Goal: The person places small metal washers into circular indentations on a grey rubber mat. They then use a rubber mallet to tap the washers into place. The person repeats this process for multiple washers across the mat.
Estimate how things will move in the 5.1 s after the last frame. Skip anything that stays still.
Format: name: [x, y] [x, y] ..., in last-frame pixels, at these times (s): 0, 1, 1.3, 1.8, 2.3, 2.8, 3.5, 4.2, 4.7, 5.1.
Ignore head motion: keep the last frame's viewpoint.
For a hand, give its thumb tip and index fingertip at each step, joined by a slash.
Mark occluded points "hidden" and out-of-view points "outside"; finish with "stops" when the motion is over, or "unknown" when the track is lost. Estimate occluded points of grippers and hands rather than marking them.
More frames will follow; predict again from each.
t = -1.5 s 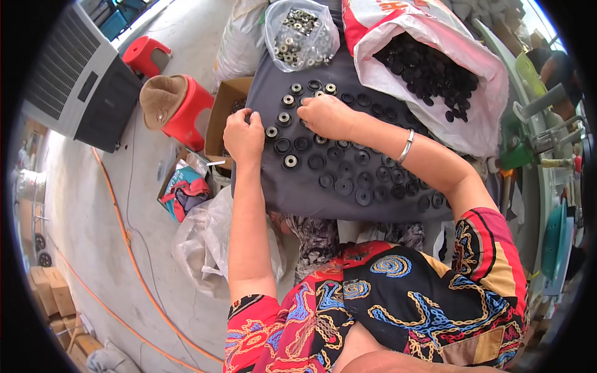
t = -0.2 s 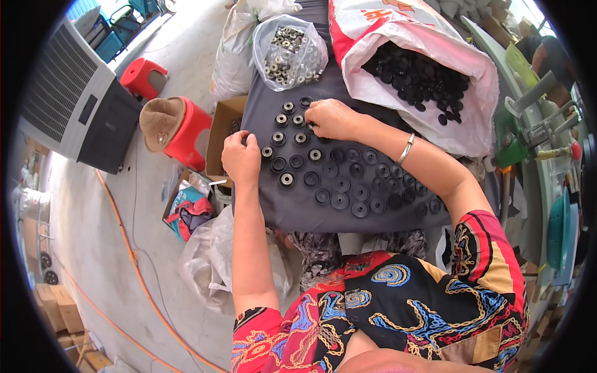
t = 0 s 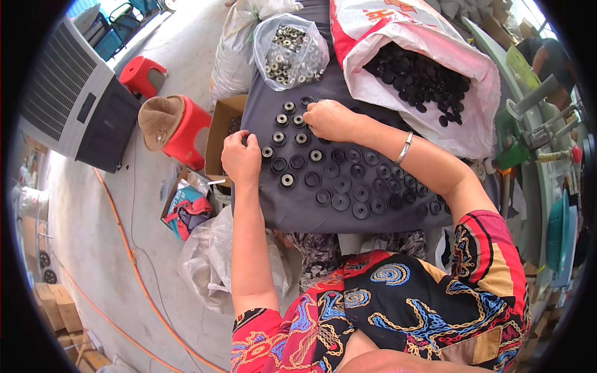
left hand: [250, 136]/[246, 134] [253, 137]/[248, 135] [252, 136]/[248, 134] [250, 136]/[246, 134] [251, 138]/[246, 135] [246, 135]/[241, 131] [244, 139]/[240, 136] [239, 135]/[235, 130] stops
right hand: [316, 128]/[315, 125] [271, 69]/[269, 66] [272, 68]/[270, 65] [343, 131]/[338, 124] [340, 135]/[339, 130] [278, 79]/[277, 76] [431, 32]/[421, 50] unknown

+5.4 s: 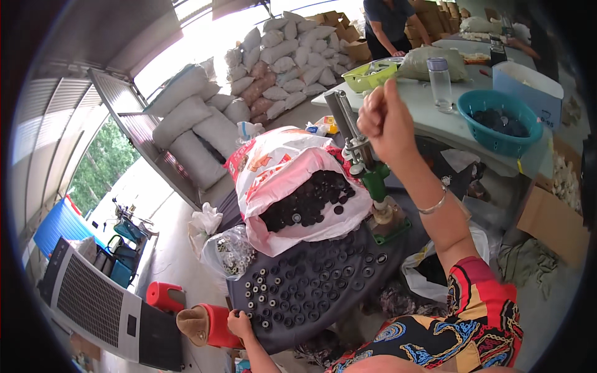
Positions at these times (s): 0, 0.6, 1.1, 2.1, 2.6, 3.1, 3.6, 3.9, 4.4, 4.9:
small metal washer: hidden hidden hidden hidden hidden hidden hidden [267, 272] [292, 284] [298, 287]
right hand: [393, 81]/[377, 108] [440, 33]/[423, 52] [414, 51]/[399, 76] [229, 252]/[235, 254] [237, 275]/[239, 274] [236, 273]/[237, 271] [239, 267]/[237, 264] [270, 274]/[266, 270] [297, 285]/[292, 283] [301, 286]/[297, 285]

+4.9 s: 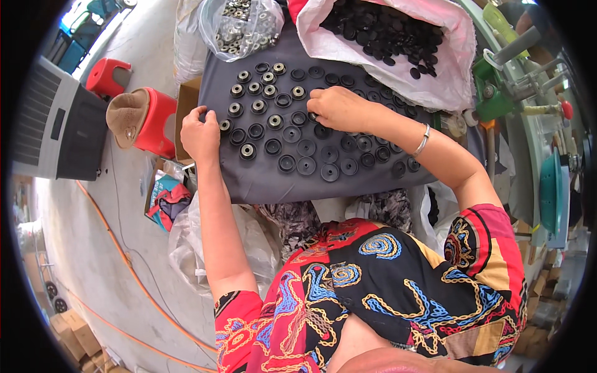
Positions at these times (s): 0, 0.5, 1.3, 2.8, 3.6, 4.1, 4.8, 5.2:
left hand: [209, 112]/[203, 108] [210, 112]/[204, 108] [206, 110]/[196, 104] [205, 115]/[200, 111] [195, 108]/[189, 104] [194, 104]/[185, 106] [205, 108]/[189, 108] [206, 118]/[187, 114]
right hand: [321, 117]/[316, 111] [234, 43]/[231, 42] [218, 51]/[221, 50] [224, 53]/[224, 50] [577, 143]/[576, 136] [569, 128]/[568, 125] [317, 147]/[312, 141] [301, 163]/[299, 158]

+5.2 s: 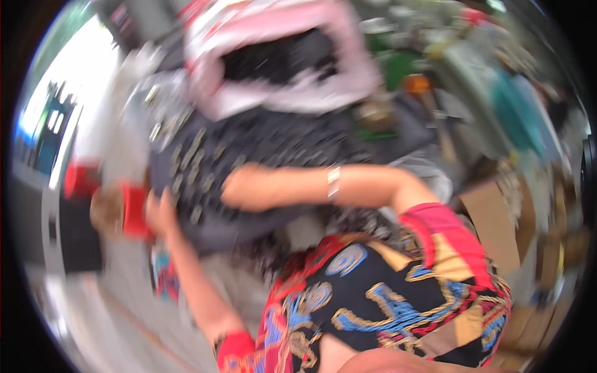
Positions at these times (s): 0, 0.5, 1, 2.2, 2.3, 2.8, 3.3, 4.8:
small metal washer: hidden hidden hidden [169, 147] [199, 164] [221, 179] [223, 183] [224, 178]
right hand: [245, 200]/[243, 196] [242, 188]/[239, 186] [179, 132]/[177, 129] [180, 146]/[175, 142] [210, 163]/[203, 159] [234, 176]/[228, 173] [236, 180]/[233, 174] [249, 131]/[242, 125]

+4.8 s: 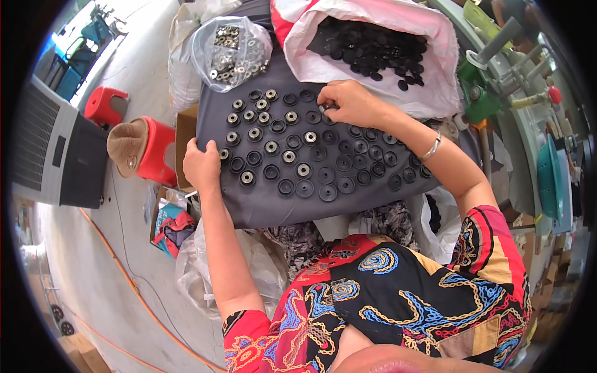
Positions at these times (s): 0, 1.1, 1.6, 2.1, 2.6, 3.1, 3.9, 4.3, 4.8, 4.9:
small metal washer: [326, 107] [309, 115] stops
right hand: [327, 114]/[320, 105] [311, 119]/[312, 108] [229, 75]/[227, 74] [230, 77]/[226, 74] [338, 118]/[332, 110] [335, 123]/[331, 116] [322, 116]/[324, 111] [225, 71]/[226, 69] [203, 88]/[204, 85] [208, 89]/[208, 86]

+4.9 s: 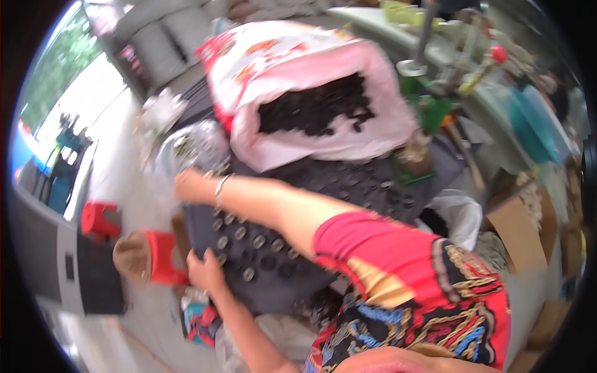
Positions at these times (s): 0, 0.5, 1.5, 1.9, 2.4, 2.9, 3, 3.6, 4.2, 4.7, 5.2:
small metal washer: hidden [202, 156] [273, 177] hidden hidden hidden hidden hidden [275, 177] hidden hidden
handful of metal washers: hidden hidden hidden hidden hidden [178, 201] [183, 231] [191, 238] [197, 229] [197, 231] [196, 234]
left hand: [207, 250]/[191, 248] [210, 244]/[195, 244] [209, 245]/[194, 245] [209, 246]/[194, 246] [209, 245]/[195, 246] [168, 239]/[172, 229] [165, 232]/[172, 220] [173, 230]/[179, 224] [177, 224]/[185, 213] [180, 221]/[186, 215] [182, 222]/[185, 222]
right hand: [188, 191]/[187, 189] [212, 164]/[205, 157] [280, 174]/[277, 170] [200, 180]/[198, 180] [202, 179]/[201, 178] [185, 204]/[178, 197] [177, 212]/[171, 205] [200, 186]/[198, 184] [187, 194]/[182, 187] [213, 179]/[210, 174] [192, 158]/[189, 153]

